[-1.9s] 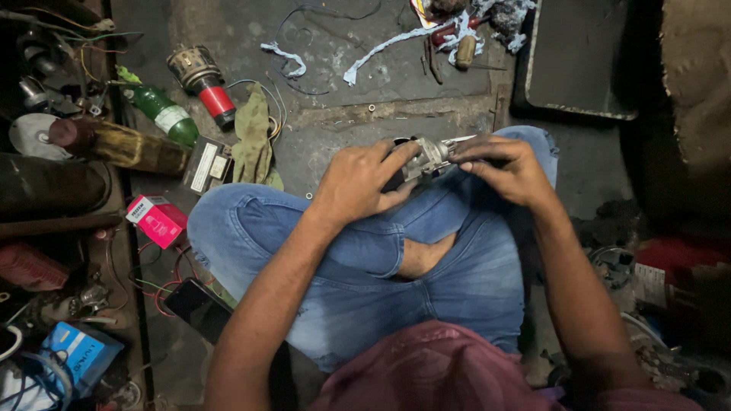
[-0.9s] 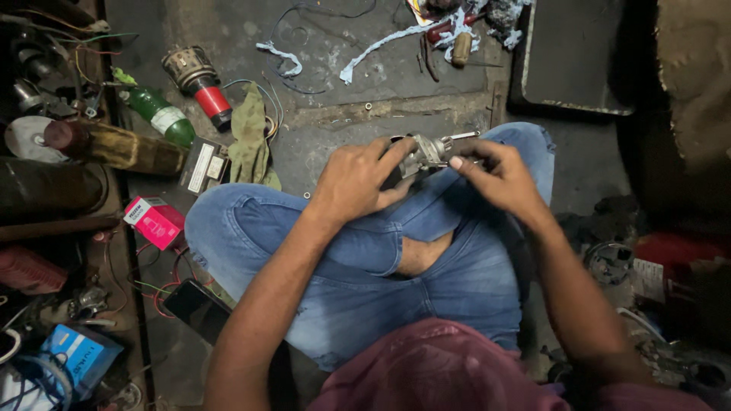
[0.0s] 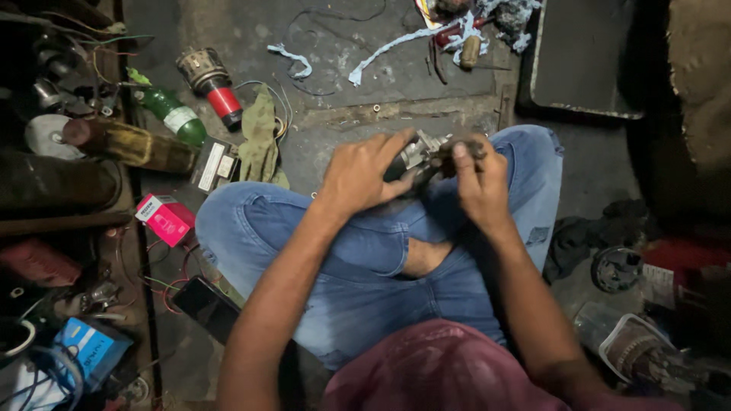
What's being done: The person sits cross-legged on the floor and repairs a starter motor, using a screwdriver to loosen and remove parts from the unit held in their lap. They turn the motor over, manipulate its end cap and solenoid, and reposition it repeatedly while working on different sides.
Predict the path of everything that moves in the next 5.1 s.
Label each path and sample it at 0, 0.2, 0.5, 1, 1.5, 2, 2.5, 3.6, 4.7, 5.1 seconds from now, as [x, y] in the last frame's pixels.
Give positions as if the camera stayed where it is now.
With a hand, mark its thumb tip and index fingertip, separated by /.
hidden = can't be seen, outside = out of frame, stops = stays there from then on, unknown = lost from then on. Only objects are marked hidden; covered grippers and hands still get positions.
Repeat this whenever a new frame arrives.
small screwdriver: [461, 152] [461, 146] [461, 148] [450, 183] [450, 177] [462, 151] [453, 178] [449, 141] [463, 149] [462, 166]
right hand: [457, 145]/[449, 148] [452, 141]/[447, 149] [452, 143]/[450, 146] [444, 179]/[441, 169] [439, 168]/[436, 157] [458, 145]/[450, 140] [440, 171]/[435, 159] [435, 139]/[431, 140] [455, 144]/[446, 143] [448, 164]/[444, 151]

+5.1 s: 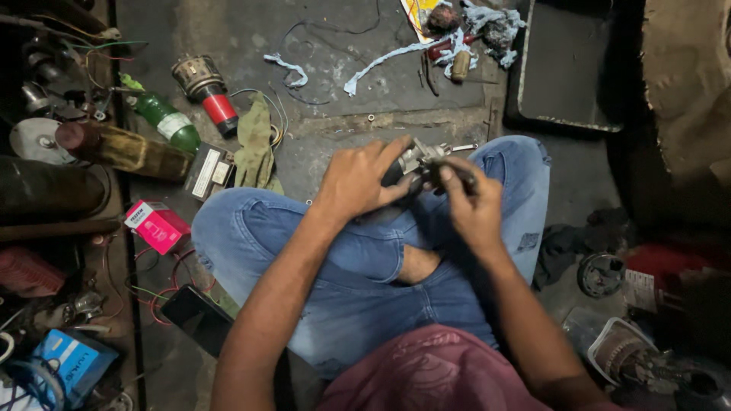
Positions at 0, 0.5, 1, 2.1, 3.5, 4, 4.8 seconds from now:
starter motor: [408, 168] [410, 167] [412, 168] [413, 168] [421, 173] [422, 170] [416, 165]
small screwdriver: [457, 174] [440, 195] [448, 180] [445, 178] [442, 192] [437, 199] [460, 172]
left hand: [411, 180]/[406, 137] [410, 182]/[409, 139] [412, 187]/[412, 143] [413, 192]/[420, 153] [423, 196]/[426, 156] [413, 192]/[419, 151] [407, 172]/[398, 135]
right hand: [444, 171]/[440, 159] [429, 190]/[432, 176] [444, 185]/[448, 153] [433, 183]/[441, 174] [442, 201]/[446, 195] [439, 212]/[442, 198] [461, 183]/[464, 174]

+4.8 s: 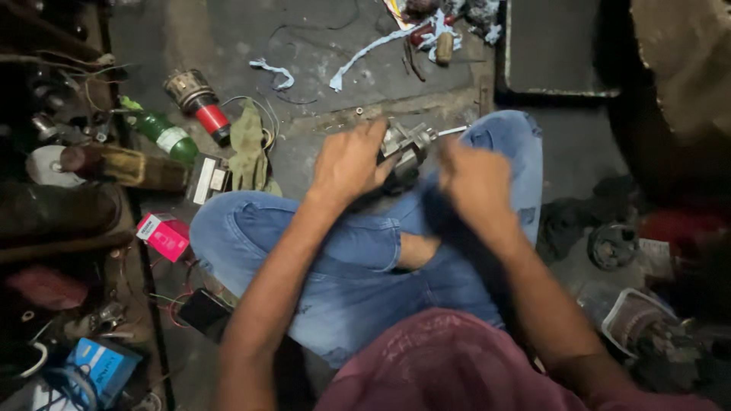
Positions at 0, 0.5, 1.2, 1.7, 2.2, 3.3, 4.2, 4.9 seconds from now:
small screwdriver: [447, 154] [444, 156] [448, 156] [446, 154] [445, 152] [429, 159] [428, 160] hidden
dark red-handled pliers: [412, 59] hidden hidden hidden hidden hidden hidden [406, 45]
left hand: [393, 160]/[380, 124] [412, 163]/[391, 131] [399, 152]/[390, 132] [399, 152]/[389, 135] [399, 154]/[389, 136] [399, 152]/[388, 137] [405, 161]/[395, 138] [400, 163]/[375, 132]
right hand: [448, 165]/[450, 156] [447, 163]/[448, 149] [437, 158]/[433, 143] [436, 157]/[432, 143] [430, 157]/[430, 142] [418, 163]/[419, 147] [419, 163]/[424, 152] [394, 54]/[389, 33]

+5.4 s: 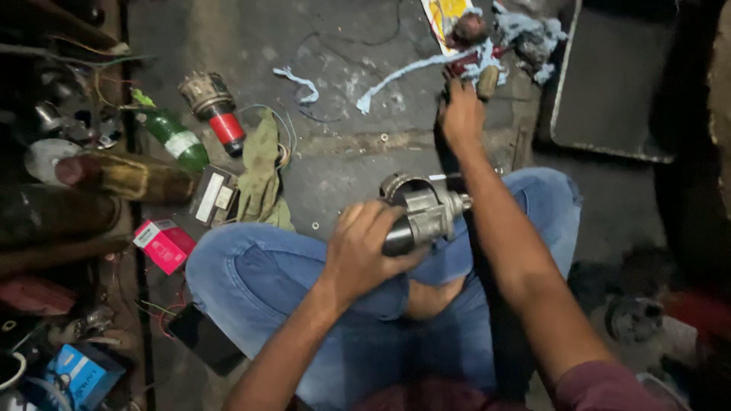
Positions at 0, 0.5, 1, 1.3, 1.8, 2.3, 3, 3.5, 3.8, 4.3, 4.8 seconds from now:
small screwdriver: hidden [505, 147] [455, 206] [454, 212] [456, 214] [453, 198] [451, 197] [479, 225] [472, 215] stops
left hand: [424, 247]/[403, 211] [421, 248]/[399, 215] [418, 247]/[398, 213] [418, 248]/[398, 213] [420, 247]/[400, 211] [435, 238]/[395, 208] [433, 236]/[403, 204] [425, 242]/[407, 205] [428, 238]/[406, 206] [429, 238]/[410, 203] [429, 241]/[420, 201]
right hand: [436, 84]/[445, 62] [467, 152]/[480, 154] [439, 212]/[439, 205] [435, 216]/[434, 207] [437, 214]/[435, 212] [434, 199]/[444, 199] [430, 195]/[444, 190] [474, 234]/[466, 207] [460, 221]/[457, 200] [453, 218]/[449, 200] [456, 220]/[450, 201]

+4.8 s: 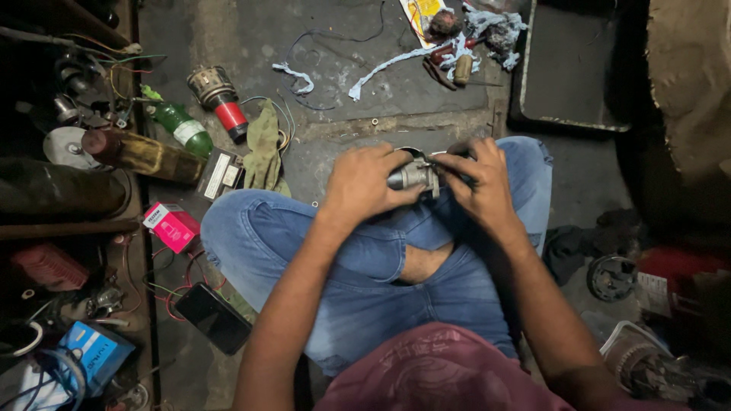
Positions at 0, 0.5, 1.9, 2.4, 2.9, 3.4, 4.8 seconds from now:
small screwdriver: [452, 166] [451, 166] [436, 161] stops
left hand: [420, 192]/[410, 158] [420, 199]/[416, 154] [424, 190]/[402, 155] [425, 193]/[406, 147] [424, 198]/[407, 151] [426, 193]/[399, 159] [423, 197]/[393, 162]
right hand: [442, 175]/[436, 156] [439, 173]/[436, 157] [424, 161]/[431, 157] stops

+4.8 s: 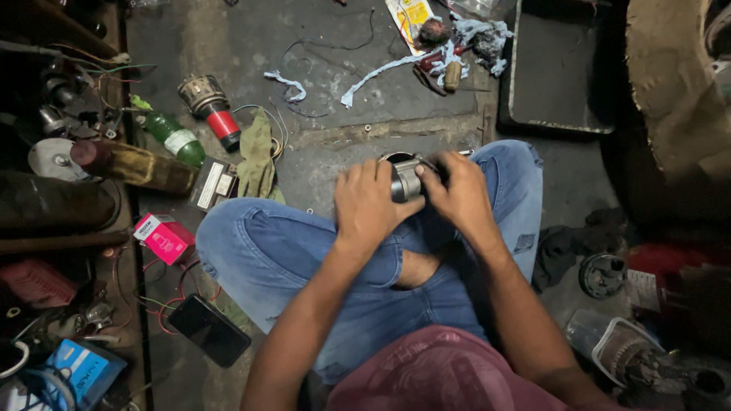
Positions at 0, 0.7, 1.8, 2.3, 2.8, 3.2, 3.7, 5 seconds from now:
small screwdriver: [432, 167] [431, 165] [433, 164] [431, 166] [430, 163] [430, 162] [428, 162] [446, 176]
left hand: [419, 201]/[388, 167] [423, 192]/[390, 166] [422, 193]/[393, 164] [421, 195]/[393, 161] [422, 195]/[392, 163] [422, 195]/[392, 165] [424, 199]/[396, 164] [417, 201]/[413, 169]
right hand: [418, 169]/[429, 163] [420, 168]/[431, 161] [419, 169]/[427, 162] [418, 167]/[431, 164] [418, 167]/[429, 161] [418, 164]/[431, 165] [419, 168]/[431, 165] [440, 183]/[437, 167]

